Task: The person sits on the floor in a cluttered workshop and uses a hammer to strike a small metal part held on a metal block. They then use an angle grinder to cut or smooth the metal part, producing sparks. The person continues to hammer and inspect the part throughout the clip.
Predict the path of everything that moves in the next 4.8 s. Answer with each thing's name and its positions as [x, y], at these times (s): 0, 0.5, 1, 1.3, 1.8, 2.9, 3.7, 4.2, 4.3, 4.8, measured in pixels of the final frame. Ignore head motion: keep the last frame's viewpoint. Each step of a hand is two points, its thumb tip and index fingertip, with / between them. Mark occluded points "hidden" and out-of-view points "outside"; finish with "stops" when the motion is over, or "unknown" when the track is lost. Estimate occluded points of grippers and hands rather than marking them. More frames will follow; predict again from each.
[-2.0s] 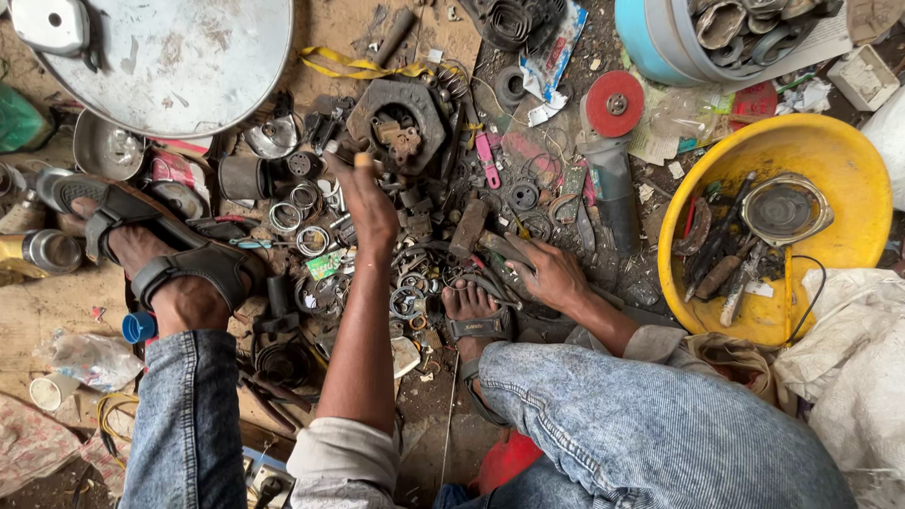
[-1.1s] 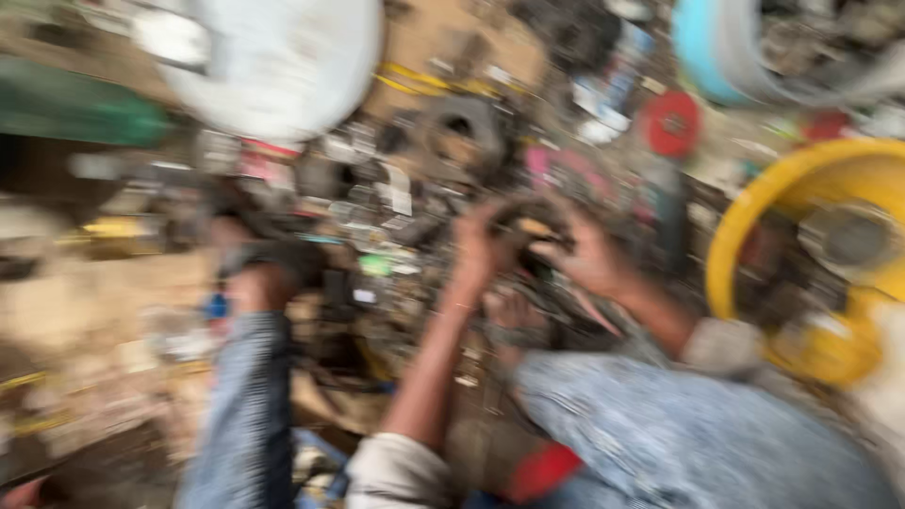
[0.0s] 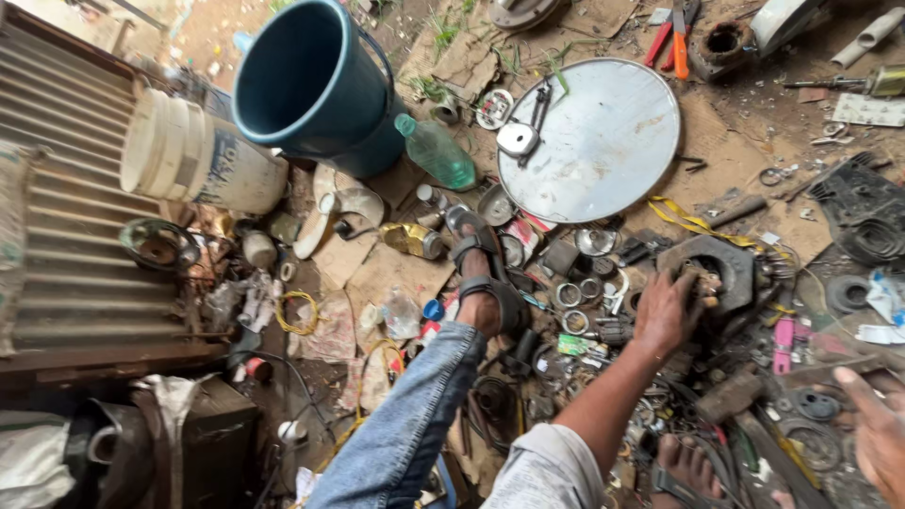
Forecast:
small rusty metal part: [703, 283] [669, 284] [693, 299] [692, 298] [689, 301] stops
short steel punch: hidden [836, 323] [750, 298] [735, 293] [732, 293] [732, 289] stops
left hand: [700, 300]/[690, 268] [681, 306]/[678, 284] [688, 315]/[681, 288] [688, 318]/[683, 297] [682, 316]/[682, 295] [687, 319]/[682, 296] [692, 321]/[684, 296] [708, 319]/[705, 279] [702, 323]/[701, 285] [690, 317]/[680, 294]
right hand: [837, 367]/[832, 353] [806, 334]/[824, 319] [738, 306]/[757, 289] [726, 301]/[739, 280] [719, 302]/[733, 282] [719, 297]/[734, 278] [714, 303]/[730, 284] [707, 303]/[712, 279] stops

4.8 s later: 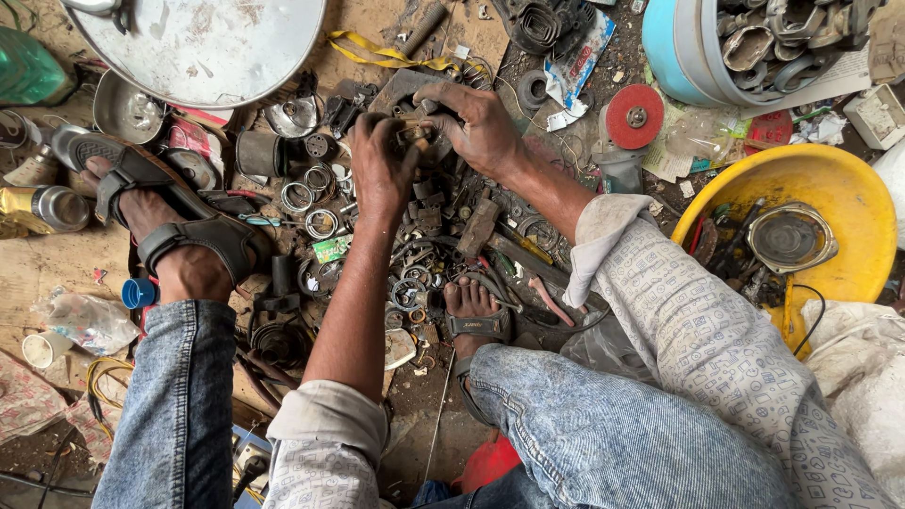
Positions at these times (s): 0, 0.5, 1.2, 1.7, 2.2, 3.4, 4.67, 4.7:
short-handled hammer: [499, 242] [499, 242] [499, 242] [499, 242] [499, 242] [484, 160] [510, 259] [509, 259]
small rusty metal part: [416, 134] [415, 133] [412, 132] [410, 135] hidden hidden [365, 178] [365, 178]
short steel punch: [430, 107] [427, 110] [426, 112] [417, 110] [420, 113] hidden [325, 227] [325, 225]
left hand: [417, 148]/[398, 126] [420, 149]/[401, 127] [425, 149]/[406, 114] [426, 125]/[406, 73] [427, 126]/[417, 97] [442, 140]/[433, 106] [353, 237]/[334, 218] [357, 237]/[335, 216]
right hand: [425, 122]/[417, 96] [428, 122]/[416, 97] [424, 124]/[414, 101] [421, 122]/[411, 98] [527, 198]/[528, 180] [485, 183]/[481, 141] [525, 280]/[527, 249] [525, 280]/[527, 251]

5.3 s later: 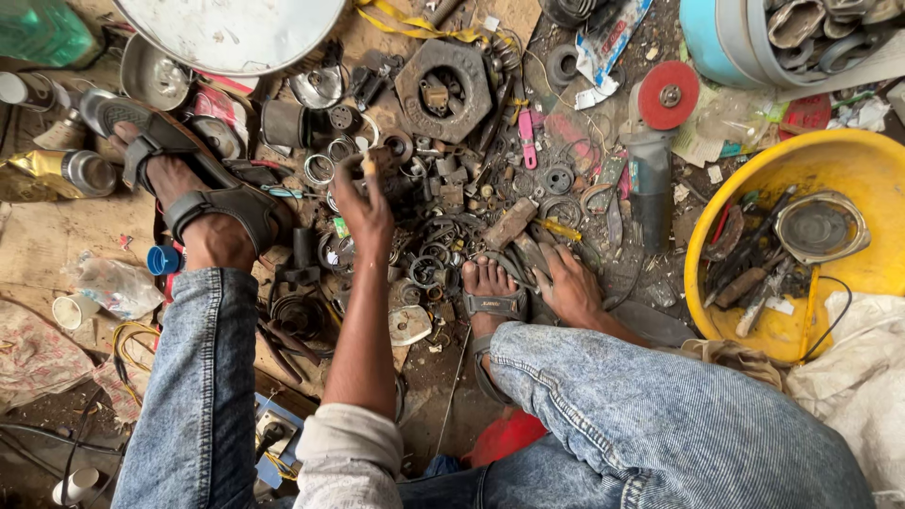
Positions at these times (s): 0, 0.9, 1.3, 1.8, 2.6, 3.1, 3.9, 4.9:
small rusty metal part: [365, 181] [439, 244] [441, 251] [450, 264] [470, 240] [462, 139] [435, 101] [437, 100]
short steel punch: hidden hidden hidden hidden hidden hidden [342, 213] [488, 83]
left hand: [369, 172]/[364, 162] [404, 224]/[433, 221] [407, 231]/[438, 229] [420, 233]/[454, 239] [448, 224]/[462, 204] [380, 202]/[360, 181] [364, 220]/[340, 205] [461, 126]/[430, 94]
right hand: [537, 273]/[545, 243] [538, 275]/[544, 244] [538, 275]/[544, 245] [538, 275]/[544, 245] [485, 283]/[482, 200] [452, 161]/[452, 109] [440, 135]/[453, 80] [483, 92]/[485, 77]

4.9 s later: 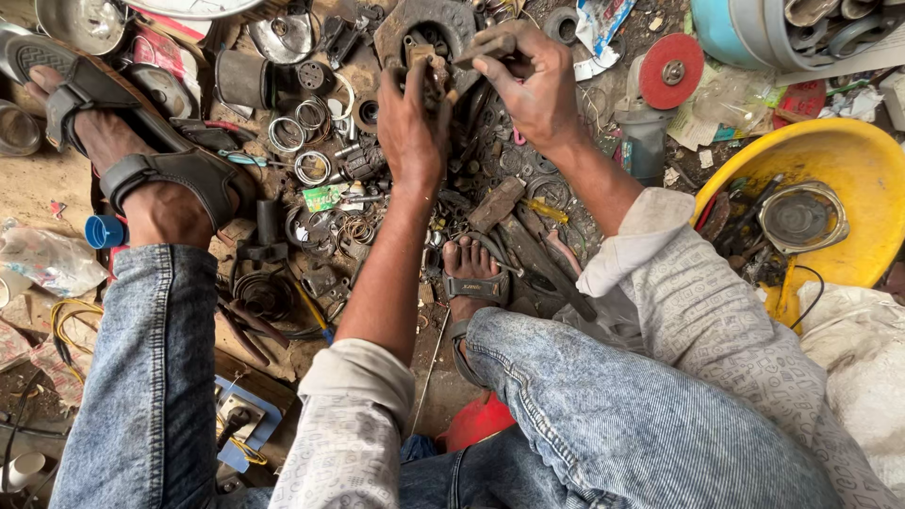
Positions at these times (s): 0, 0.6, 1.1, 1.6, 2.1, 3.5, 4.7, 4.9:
short-handled hammer: [513, 226] [513, 226] [513, 226] [513, 226] [513, 226] [513, 226] [528, 216] [553, 195]
short steel punch: [485, 51] [463, 51] [457, 61] [470, 71] stops
left hand: [450, 95]/[417, 56] [442, 86]/[420, 56] [441, 90]/[419, 56] [435, 93]/[417, 58] [442, 95]/[418, 57] [444, 88]/[466, 33] [457, 79]/[461, 55] [460, 82]/[464, 59]
right hand: [479, 61]/[482, 43] [450, 62]/[459, 38] [440, 73]/[439, 55] [460, 79]/[461, 66] [461, 81]/[463, 63] [469, 93]/[477, 57] [535, 247]/[541, 222] [551, 225]/[554, 214]

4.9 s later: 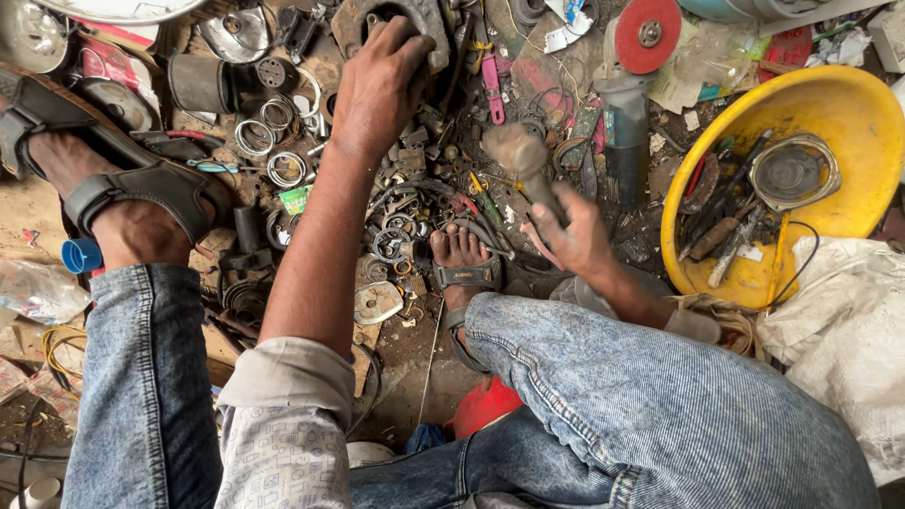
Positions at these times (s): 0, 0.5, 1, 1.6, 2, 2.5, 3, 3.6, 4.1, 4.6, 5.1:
short-handled hammer: [532, 177] [501, 102] [525, 183] [514, 190] stops
short steel punch: [431, 61] [378, 62] [319, 63] [354, 189] [346, 190] [335, 187] [341, 150] [476, 69] [438, 46] [449, 44] [451, 43]
left hand: [426, 68]/[428, 44] [436, 72]/[429, 50] [343, 66]/[343, 55] [370, 184]/[351, 173] [361, 188]/[347, 176] [353, 188]/[332, 179] [357, 153]/[345, 138] [427, 96]/[409, 54] [398, 69]/[386, 45] [403, 70]/[392, 48] [407, 70]/[393, 48]
right hand: [533, 208]/[535, 197] [514, 142]/[514, 105] [532, 211]/[539, 180] [402, 99]/[428, 40] [412, 87]/[410, 59] [424, 60]/[415, 47] [418, 62]/[408, 28] [464, 69]/[458, 62] [430, 26]/[446, 9] [420, 38]/[428, 13] [420, 40]/[422, 15]

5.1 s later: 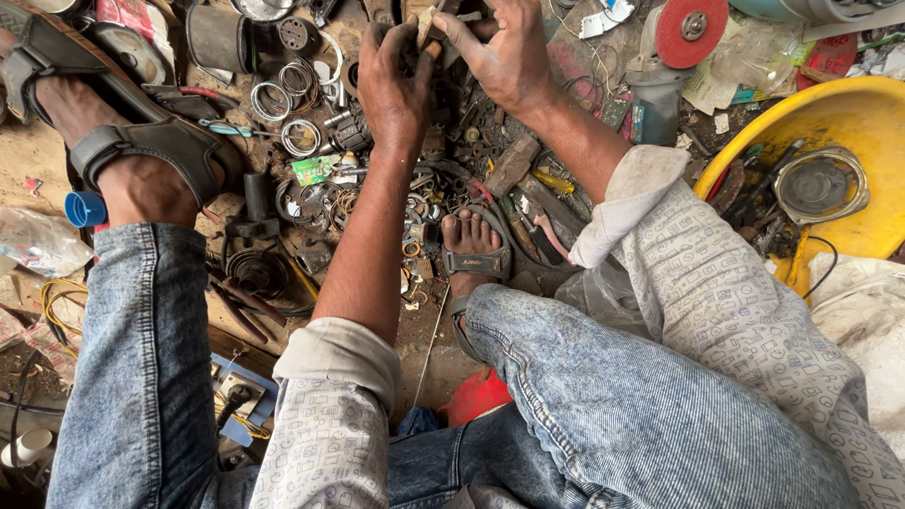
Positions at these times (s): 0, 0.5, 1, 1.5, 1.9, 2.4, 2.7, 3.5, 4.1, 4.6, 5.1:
short-handled hammer: [529, 184] [529, 184] [529, 184] [529, 184] [529, 184] [529, 184] [529, 184] [530, 187] [565, 65] [554, 11] [523, 24]
short steel punch: [474, 28] [476, 28] [478, 25] [477, 23] [478, 23] [454, 16] [450, 13] [437, 3] [439, 0] [445, 1] [431, 10]
left hand: [426, 53]/[413, 29] [426, 53]/[412, 28] [425, 55]/[412, 28] [425, 57]/[411, 26] [427, 56]/[412, 28] [433, 11]/outside [450, 2]/outside [437, 20]/outside [438, 17]/outside [441, 17]/outside [434, 23]/[442, 4]
right hand: [441, 23]/outside [444, 18]/outside [445, 16]/outside [443, 15]/outside [444, 15]/outside [445, 17]/[443, 2] [457, 22]/[449, 8] [541, 214]/[553, 187] [565, 121]/[564, 84] [544, 45]/outside [531, 71]/[540, 5]

